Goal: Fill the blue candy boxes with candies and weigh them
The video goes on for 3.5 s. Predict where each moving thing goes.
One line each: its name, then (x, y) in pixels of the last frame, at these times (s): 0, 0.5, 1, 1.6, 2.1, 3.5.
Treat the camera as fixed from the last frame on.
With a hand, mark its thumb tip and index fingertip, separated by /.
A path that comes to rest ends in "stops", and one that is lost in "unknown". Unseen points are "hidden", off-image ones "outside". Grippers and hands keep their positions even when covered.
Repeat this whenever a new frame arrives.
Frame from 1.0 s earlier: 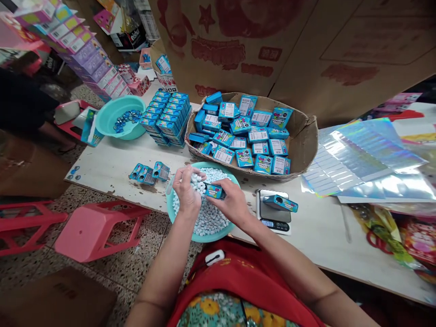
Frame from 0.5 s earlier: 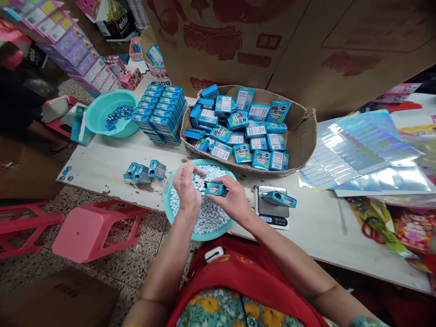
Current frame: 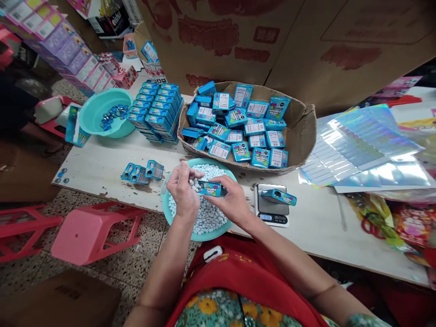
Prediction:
blue candy box: (210, 189) (216, 186) (223, 185) (210, 191) (214, 189) (270, 181)
blue candy box: (279, 196) (279, 196) (279, 196) (279, 196) (279, 196) (298, 205)
left hand: (185, 163)/(194, 173) (194, 163)/(198, 166) (205, 171)/(203, 176) (184, 165)/(189, 179) (192, 162)/(198, 173) (279, 187)/(275, 177)
right hand: (205, 195)/(208, 183) (216, 195)/(219, 183) (220, 191)/(225, 181) (206, 198)/(208, 187) (213, 196)/(216, 184) (307, 206)/(312, 202)

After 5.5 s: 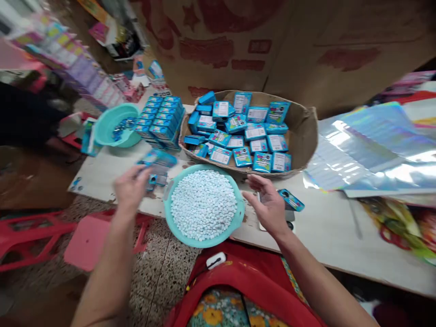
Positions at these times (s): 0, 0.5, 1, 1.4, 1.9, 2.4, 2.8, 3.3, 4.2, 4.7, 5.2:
blue candy box: (291, 200) (291, 200) (287, 197) (229, 191) (223, 191) (232, 187) (287, 199) (284, 198) stops
blue candy box: (158, 161) (133, 164) stops
blue candy box: hidden hidden hidden hidden hidden (199, 150) (200, 146) (206, 142) (231, 225) (227, 210) (198, 208)
right hand: (244, 192)/(250, 176) (334, 218)/(340, 216) (284, 198)/(293, 192) (226, 199)/(225, 188) (215, 198)/(214, 189) (228, 192)/(229, 183) (287, 200)/(291, 193) (287, 200)/(297, 187) (226, 234)/(231, 220) (223, 215)/(228, 204) (196, 211)/(198, 200)

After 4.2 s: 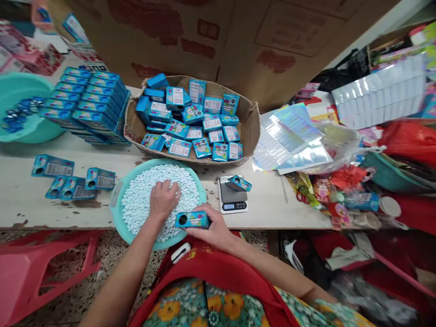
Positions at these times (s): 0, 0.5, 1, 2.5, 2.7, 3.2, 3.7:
blue candy box: (191, 220) (185, 206) (150, 211) (149, 207) (160, 202) (171, 198) (160, 207)
left hand: (178, 189)/(178, 187) (147, 179)/(150, 183) (112, 185)/(123, 191) (95, 182)/(113, 179) (115, 185)/(124, 185) (160, 183)/(157, 185) (129, 182)/(137, 188)
right hand: (187, 230)/(192, 214) (182, 211)/(187, 199) (150, 213)/(153, 201) (154, 209)/(157, 196) (163, 205)/(167, 192) (172, 202)/(177, 188) (161, 208)/(162, 196)

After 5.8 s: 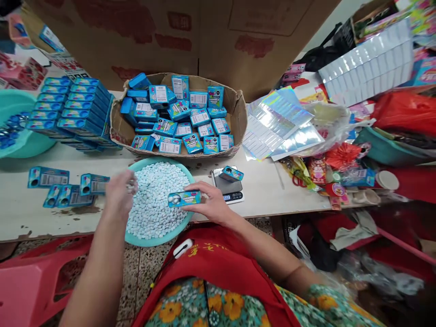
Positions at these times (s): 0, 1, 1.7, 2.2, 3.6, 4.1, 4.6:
blue candy box: (232, 174) (234, 178) (181, 190) (178, 185) (55, 206) hidden hidden
blue candy box: (185, 198) (205, 171) (235, 178) stops
blue candy box: (94, 184) (94, 184) (94, 184) (94, 184) hidden hidden (64, 185)
pair of blue candy boxes: (66, 196) (66, 196) (66, 196) (66, 196) (81, 199) (66, 200) (44, 200)
right hand: (183, 210)/(185, 193) (234, 180)/(241, 173) (169, 200)/(168, 187) (172, 192)/(178, 178) unknown

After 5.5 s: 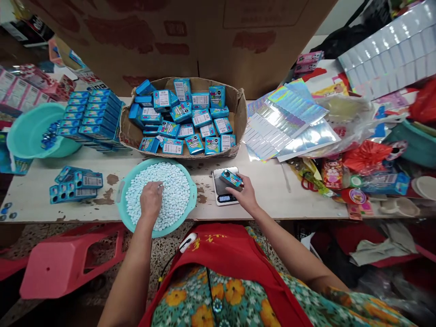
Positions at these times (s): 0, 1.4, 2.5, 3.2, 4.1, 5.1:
blue candy box: (232, 179) (161, 186) (88, 174) (106, 174) stops
blue candy box: (172, 146) (172, 146) (172, 146) (169, 148) (169, 185) (160, 199)
left hand: (162, 186)/(162, 183) (115, 166)/(125, 169) (87, 173)/(70, 173) (125, 195)/(121, 188) (123, 182)/(131, 184) (105, 193)/(122, 199)
right hand: (228, 187)/(235, 175) (159, 193)/(160, 181) (162, 144)/(168, 136) (164, 155)/(169, 143) (159, 196)/(161, 185) (149, 211)/(146, 201)

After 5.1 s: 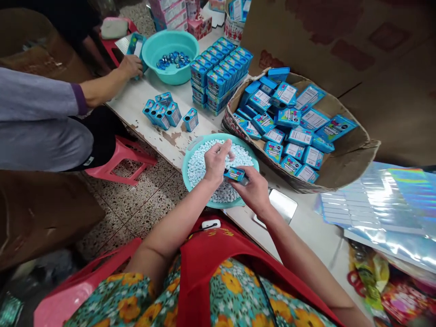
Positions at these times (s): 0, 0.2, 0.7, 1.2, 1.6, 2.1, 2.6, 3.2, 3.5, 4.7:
blue candy box: (235, 174) (236, 173) (236, 167) (255, 167) (261, 170) (238, 168) (239, 160) (242, 158) (242, 157) (257, 165)
left hand: (231, 140)/(230, 154) (229, 139)/(228, 151) (232, 130)/(235, 138) (227, 133)/(229, 137) (238, 156)/(233, 156) (235, 133)/(233, 137) (239, 123)/(232, 130) (241, 116)/(238, 128) (240, 116)/(239, 132) (242, 136)/(238, 142)
right hand: (231, 179)/(234, 169) (231, 177)/(234, 168) (235, 172)/(239, 161) (252, 170)/(261, 160) (260, 174)/(268, 166) (240, 171)/(244, 162) (237, 164)/(243, 156) (243, 161)/(249, 151) (243, 161)/(248, 151) (265, 172)/(270, 161)

